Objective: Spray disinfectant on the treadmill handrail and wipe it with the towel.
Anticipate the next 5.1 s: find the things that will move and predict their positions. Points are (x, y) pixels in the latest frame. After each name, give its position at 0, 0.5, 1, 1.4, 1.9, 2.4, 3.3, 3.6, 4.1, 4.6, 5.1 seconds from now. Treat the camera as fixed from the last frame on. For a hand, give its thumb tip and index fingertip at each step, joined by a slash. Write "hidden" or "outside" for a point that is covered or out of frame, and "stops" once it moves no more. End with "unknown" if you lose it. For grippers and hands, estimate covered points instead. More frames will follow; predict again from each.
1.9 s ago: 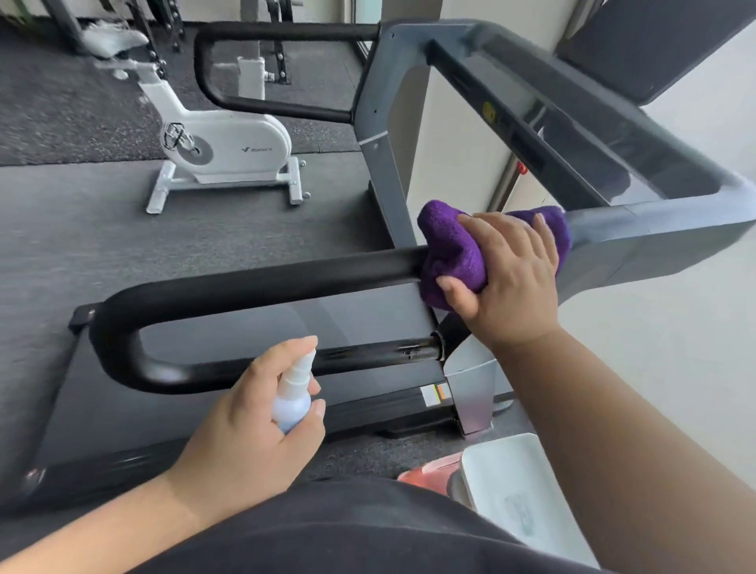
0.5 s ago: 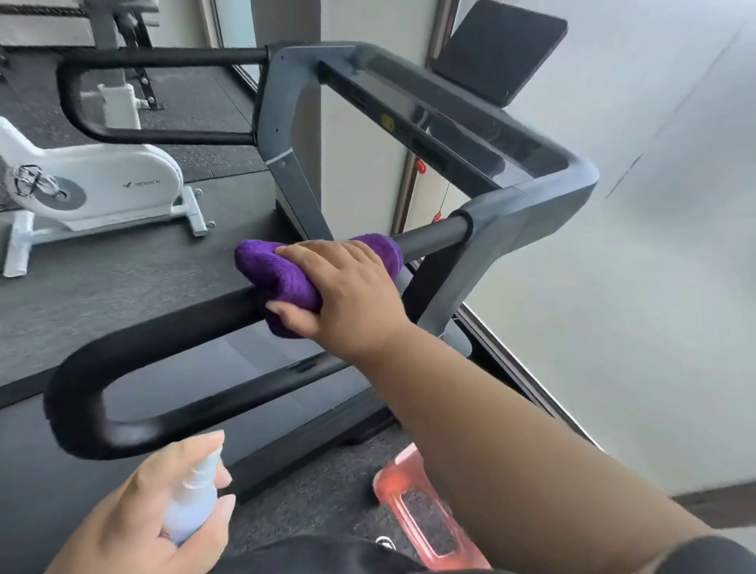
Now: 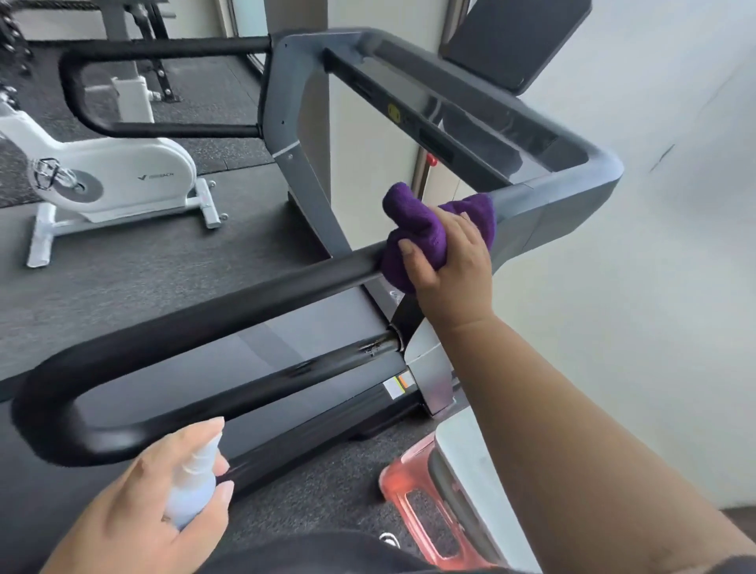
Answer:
small white spray bottle: (191, 489) (230, 458) (243, 443) (216, 454) (173, 475) (147, 493) (107, 534) (91, 539) (46, 564) (142, 500) (165, 488)
purple towel: (432, 233) (419, 359) (352, 337) (298, 368) (296, 375) (297, 378) (161, 426) (229, 399) (120, 431) (238, 400) (338, 353)
left hand: (224, 503)/(229, 412) (261, 464)/(266, 395) (270, 452)/(272, 379) (245, 462)/(245, 388) (208, 479)/(202, 403) (183, 493)/(173, 423) (151, 522)/(130, 451) (134, 530)/(115, 456) (97, 551)/(77, 475) (180, 497)/(172, 426) (200, 491)/(197, 415)
right hand: (410, 238)/(423, 214) (445, 328)/(426, 332) (345, 330)/(353, 310) (257, 372)/(264, 359) (267, 397)/(269, 345) (267, 402)/(267, 362) (81, 478)/(88, 408) (199, 427)/(190, 382) (64, 467)/(87, 408) (226, 447)/(206, 395) (290, 387)/(301, 351)

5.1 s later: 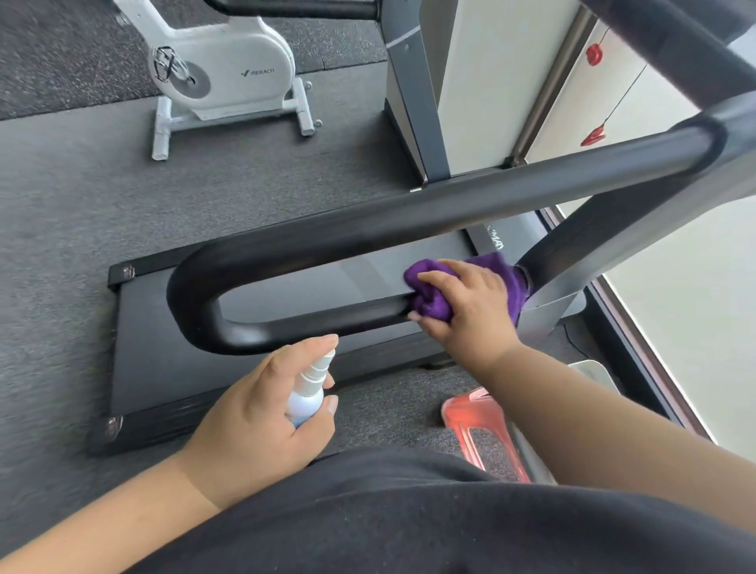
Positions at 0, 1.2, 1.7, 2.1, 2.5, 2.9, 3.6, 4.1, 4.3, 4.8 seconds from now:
small white spray bottle: (306, 398) (405, 371) (414, 413) (442, 414) (344, 432) outside outside outside outside outside
purple towel: (463, 288) (440, 295) (388, 312) (490, 293) (417, 373) outside outside outside outside outside
left hand: (333, 405)/(340, 333) (424, 375)/(427, 311) (432, 412)/(421, 346) (455, 412)/(463, 345) (375, 424)/(373, 373) outside outside outside outside outside
right hand: (407, 314)/(419, 278) (405, 329)/(402, 283) (373, 358)/(344, 310) (490, 339)/(453, 291) (404, 394)/(404, 332) outside outside outside outside outside

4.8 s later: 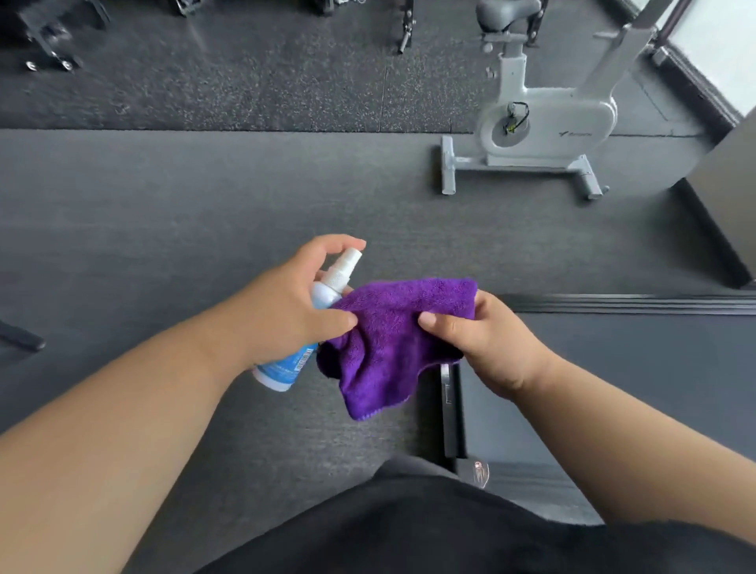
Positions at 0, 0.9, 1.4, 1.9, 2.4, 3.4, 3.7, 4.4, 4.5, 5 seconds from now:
small white spray bottle: (310, 320) (403, 58) outside outside outside outside outside outside outside outside
purple towel: (395, 338) (448, 80) (479, 11) (589, 12) outside outside outside outside outside outside
left hand: (354, 319)/(370, 248) (423, 63)/(427, 24) (471, 9)/outside outside outside outside outside outside outside outside
right hand: (420, 321)/(406, 304) (459, 57)/(456, 62) (493, 1)/outside (604, 3)/outside outside unknown

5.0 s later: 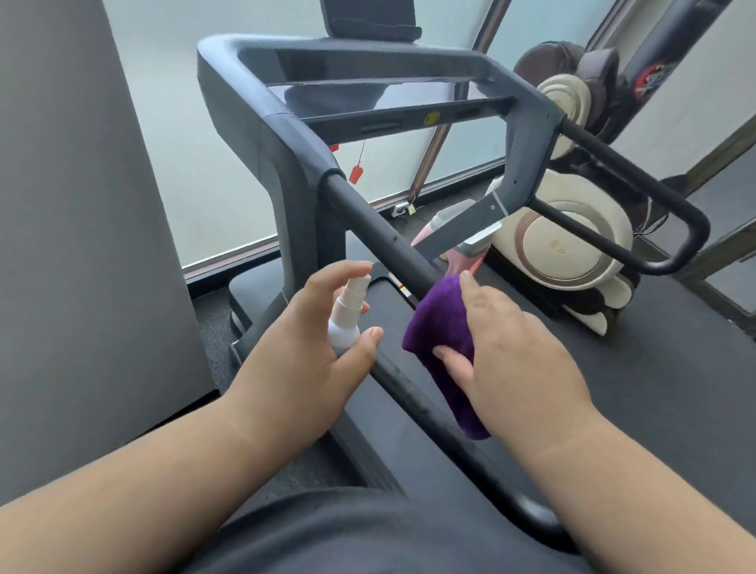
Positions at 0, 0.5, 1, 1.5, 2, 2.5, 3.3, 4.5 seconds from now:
small white spray bottle: (343, 329) (269, 267) (234, 254) (218, 253) (233, 263) (280, 313) (537, 569) outside
purple towel: (446, 343) (354, 254) (341, 240) (357, 251) (334, 237) (378, 281) (549, 460) (597, 501)
left hand: (380, 335)/(376, 272) (307, 277)/(295, 208) (272, 267)/(255, 200) (259, 268)/(247, 199) (276, 281)/(266, 206) (328, 331)/(324, 252) (561, 558)/(599, 511) outside
right hand: (436, 352)/(467, 277) (333, 233)/(374, 174) (331, 223)/(366, 167) (346, 243)/(375, 186) (289, 176)/(356, 173) (348, 241)/(389, 208) (524, 411)/(548, 376) (591, 451)/(608, 388)

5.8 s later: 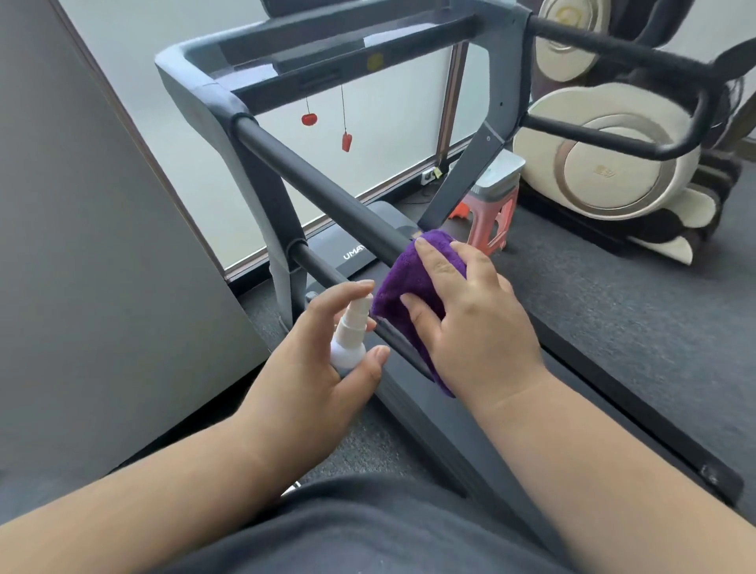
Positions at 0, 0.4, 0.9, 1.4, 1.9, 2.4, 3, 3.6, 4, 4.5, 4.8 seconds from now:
small white spray bottle: (348, 348) (304, 301) (195, 215) (160, 196) (135, 182) (206, 198) (251, 241) (253, 266) (258, 273) (252, 278) (262, 284)
purple towel: (419, 298) (365, 237) (283, 168) (247, 146) (238, 137) (301, 171) (416, 288) (338, 330) (365, 336) (386, 324) (359, 299)
left hand: (387, 355)/(381, 296) (342, 309)/(324, 248) (233, 225)/(204, 165) (193, 210)/(173, 154) (172, 205)/(146, 149) (238, 221)/(225, 165) (274, 272)/(271, 215) (273, 289)/(282, 242) (276, 298)/(287, 252) (270, 304)/(278, 259) (278, 309)/(289, 264)
right hand: (406, 298)/(421, 244) (352, 249)/(352, 186) (277, 184)/(275, 127) (243, 154)/(253, 106) (228, 134)/(246, 92) (284, 185)/(319, 157) (412, 287)/(458, 257) (340, 333)/(383, 317) (362, 348)/(394, 315) (372, 314)/(397, 297) (333, 312)/(364, 278)

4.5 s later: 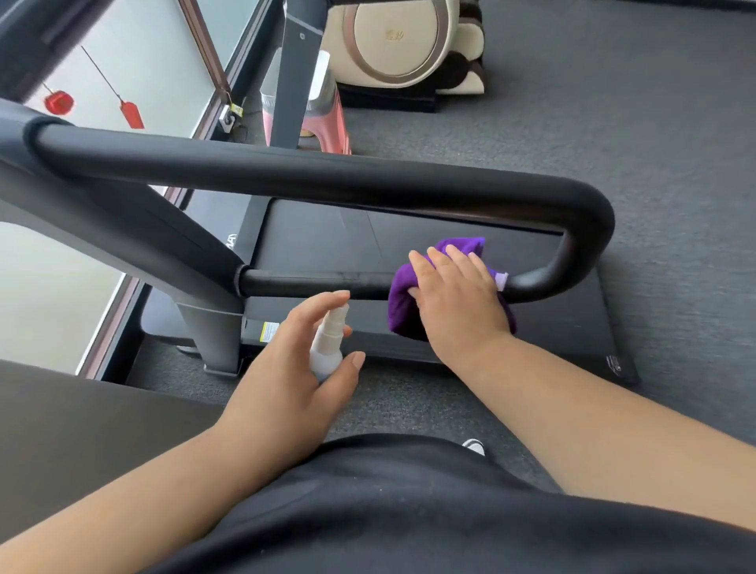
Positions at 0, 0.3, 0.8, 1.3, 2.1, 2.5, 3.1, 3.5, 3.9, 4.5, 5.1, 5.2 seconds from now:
small white spray bottle: (326, 354) (344, 351) (349, 328) (347, 315) (285, 331) (223, 350) (173, 359) (151, 360) (157, 356) (176, 352) (187, 367) (202, 365)
purple towel: (435, 286) (386, 283) (475, 273) (406, 280) (357, 287) (380, 299) (247, 291) (301, 300) (277, 299) (262, 297) (247, 295) (249, 292)
left hand: (364, 364)/(356, 304) (376, 362)/(376, 299) (386, 341)/(379, 278) (384, 330)/(375, 267) (328, 333)/(304, 276) (268, 351)/(236, 299) (222, 355)/(179, 300) (197, 355)/(155, 300) (199, 354)/(167, 293) (218, 351)/(179, 296) (234, 361)/(194, 305) (246, 362)/(212, 304)
right hand: (415, 288)/(421, 253) (369, 317)/(372, 258) (506, 290)/(484, 272) (391, 299)/(406, 258) (341, 311)/(348, 263) (372, 302)/(382, 257) (245, 293)/(241, 247) (293, 301)/(296, 257) (272, 299)/(275, 266) (248, 297)/(247, 255) (246, 294)/(243, 252) (257, 292)/(246, 249)

